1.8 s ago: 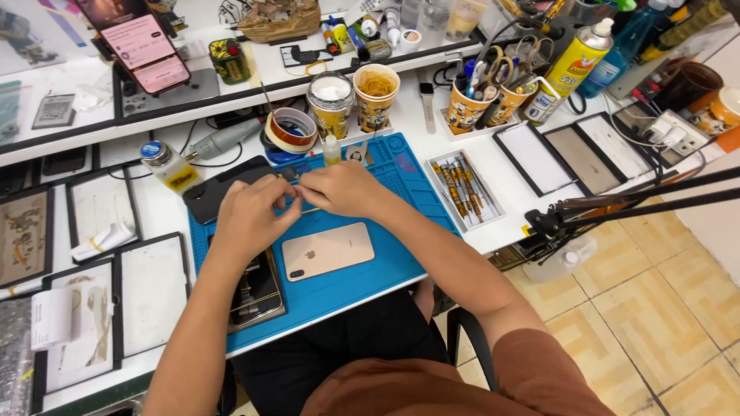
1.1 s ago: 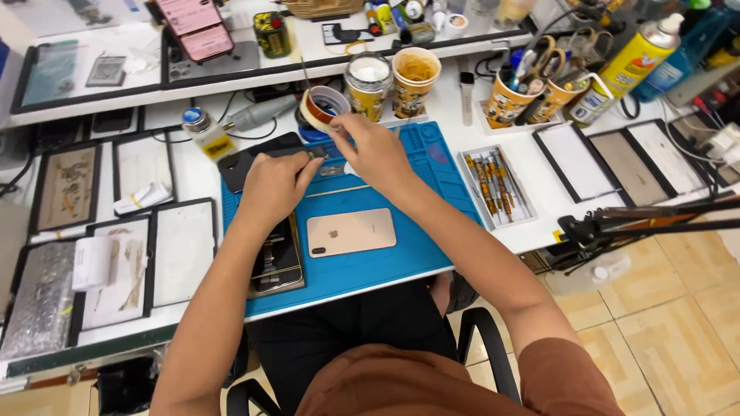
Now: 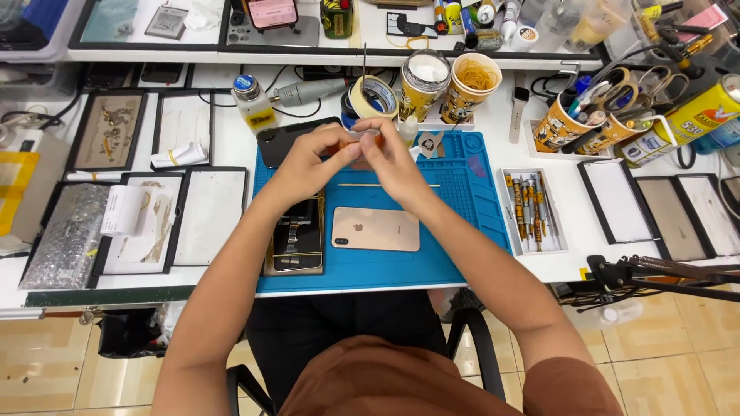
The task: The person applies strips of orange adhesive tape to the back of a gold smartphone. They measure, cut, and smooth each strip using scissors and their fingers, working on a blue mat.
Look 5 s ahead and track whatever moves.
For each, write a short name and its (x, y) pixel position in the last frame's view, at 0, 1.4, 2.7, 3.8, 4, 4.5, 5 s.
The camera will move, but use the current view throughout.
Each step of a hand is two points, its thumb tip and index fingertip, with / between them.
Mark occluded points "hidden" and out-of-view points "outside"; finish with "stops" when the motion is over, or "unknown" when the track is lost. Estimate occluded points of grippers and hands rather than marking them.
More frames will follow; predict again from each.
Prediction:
orange adhesive tape roll: (361, 138) (354, 162) (358, 161) (352, 163) (344, 159) (362, 150) (361, 148)
left hand: (362, 146)/(363, 153) (342, 162)/(360, 172) (345, 163)/(362, 175) (346, 161)/(344, 186) (340, 152)/(346, 155) (355, 140)/(365, 133) (354, 137)/(356, 136)
right hand: (365, 132)/(355, 127) (363, 142)/(348, 157) (369, 139)/(351, 153) (357, 142)/(346, 162) (348, 153)/(343, 174) (342, 159)/(352, 168) (343, 163)/(347, 176)

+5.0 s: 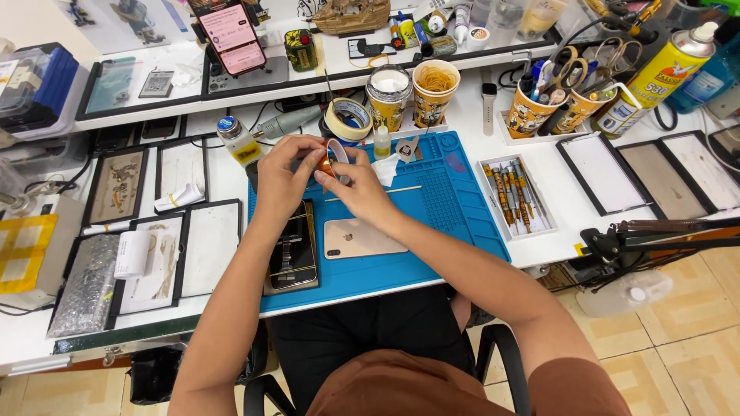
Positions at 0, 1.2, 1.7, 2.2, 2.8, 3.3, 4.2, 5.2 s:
orange adhesive tape roll: (332, 159) (330, 161) (330, 157) (326, 160) (327, 152) (329, 157) (314, 146) (306, 160)
left hand: (321, 149)/(322, 149) (311, 155)/(309, 155) (311, 153)/(308, 149) (310, 151)/(308, 155) (316, 155)/(316, 137) (315, 156)/(312, 147) (288, 138)/(281, 119) (280, 136)/(284, 138)
right hand: (317, 175)/(325, 187) (317, 184)/(331, 189) (317, 182)/(332, 181) (316, 181)/(335, 182) (319, 176)/(333, 174) (318, 181)/(334, 176) (319, 165)/(328, 174) (316, 189)/(311, 185)

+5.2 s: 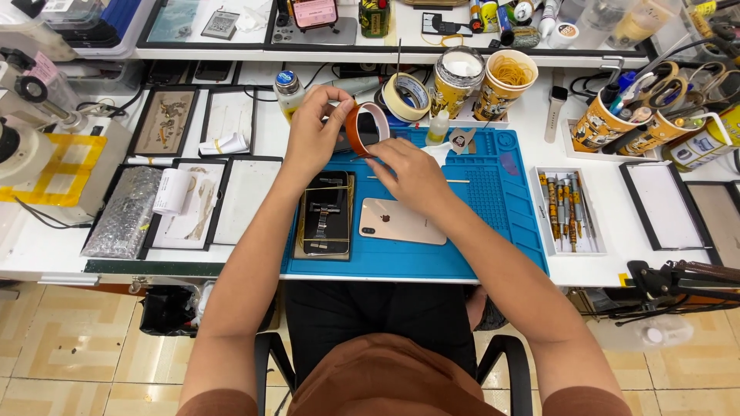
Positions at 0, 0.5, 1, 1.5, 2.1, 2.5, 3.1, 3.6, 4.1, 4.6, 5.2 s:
orange adhesive tape roll: (367, 128) (377, 134) (357, 135) (417, 180) (450, 215) (434, 223) (449, 201) (428, 199) (426, 198) (426, 198) (435, 200)
left hand: (347, 98)/(350, 101) (345, 95)/(347, 100) (329, 92)/(331, 98) (344, 162)/(339, 157) (386, 184)/(381, 188) (396, 176)/(391, 177) (381, 182)/(378, 188) (374, 192)/(368, 195) (372, 192)/(365, 193) (373, 190)/(365, 190) (412, 231)/(375, 192)
right hand: (370, 161)/(365, 155) (374, 161)/(373, 157) (361, 165)/(369, 160) (426, 212)/(430, 189) (457, 246)/(458, 221) (434, 266)/(434, 248) (464, 203)/(447, 189) (438, 198)/(420, 187) (435, 196)/(419, 186) (434, 197)/(418, 185) (442, 212)/(434, 197)

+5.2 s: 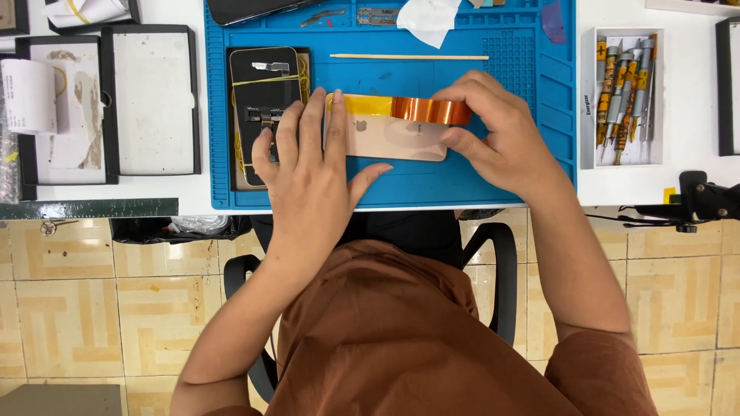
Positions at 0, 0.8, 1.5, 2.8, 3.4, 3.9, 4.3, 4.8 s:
orange adhesive tape roll: (432, 111) (442, 105) (453, 99) (458, 77) (467, 87) (498, 77) (518, 79) (522, 79)
left hand: (395, 158)/(334, 97) (380, 157)/(340, 89) (396, 165)/(347, 87) (394, 157)/(336, 87) (394, 156)/(339, 88) (397, 154)/(336, 89) (365, 127)/(374, 88) (398, 107)/(405, 96)
right hand: (443, 136)/(430, 102) (448, 116)/(450, 102) (457, 114)/(470, 76) (485, 74)/(484, 54) (492, 86)/(489, 67) (533, 64)/(530, 57) (557, 64)/(550, 54) (560, 71)/(554, 59)

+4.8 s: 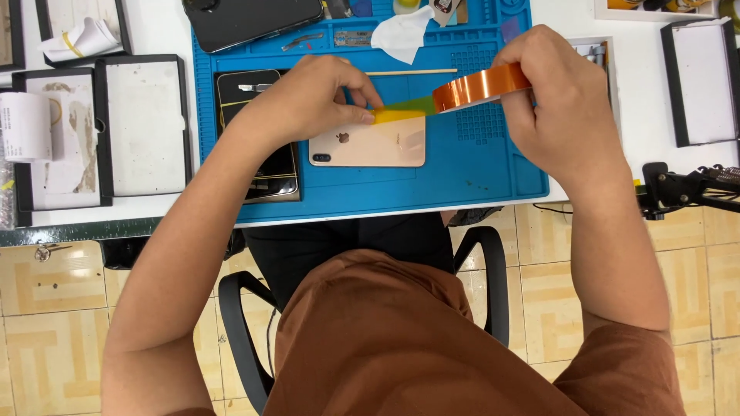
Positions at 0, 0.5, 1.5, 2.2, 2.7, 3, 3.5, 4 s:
orange adhesive tape roll: (482, 88) (470, 92) (435, 114) (436, 111) (442, 114) stops
left hand: (375, 119)/(381, 109) (332, 112)/(332, 113) (319, 118)/(313, 91) (323, 117)/(322, 94) (326, 121)/(331, 99) stops
right hand: (513, 80)/(506, 69) (502, 82)/(493, 79) (466, 110)/(453, 102) (473, 109)/(458, 99) (474, 115)/(456, 98) (479, 110)/(461, 93) (475, 111)/(459, 95) (472, 113)/(456, 98)

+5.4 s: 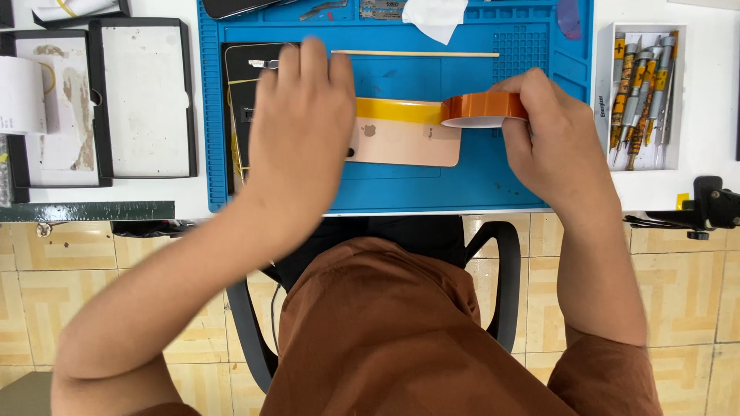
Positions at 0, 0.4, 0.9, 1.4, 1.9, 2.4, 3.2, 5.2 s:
orange adhesive tape roll: (482, 110) (481, 109) (479, 100) (488, 101) (495, 106) (498, 107) (498, 109) (501, 112)
left hand: (323, 91)/(327, 81) (378, 163)/(365, 107) (384, 167)/(356, 103) (386, 167)/(353, 103) (389, 168)/(362, 101) (391, 166)/(371, 102) (405, 158)/(439, 111) (417, 165)/(456, 124)
right hand: (519, 113)/(503, 95) (518, 110)/(506, 98) (509, 97)/(515, 89) (519, 107)/(516, 94) (531, 106)/(523, 89) (518, 108)/(524, 65) (531, 110)/(529, 67) unknown

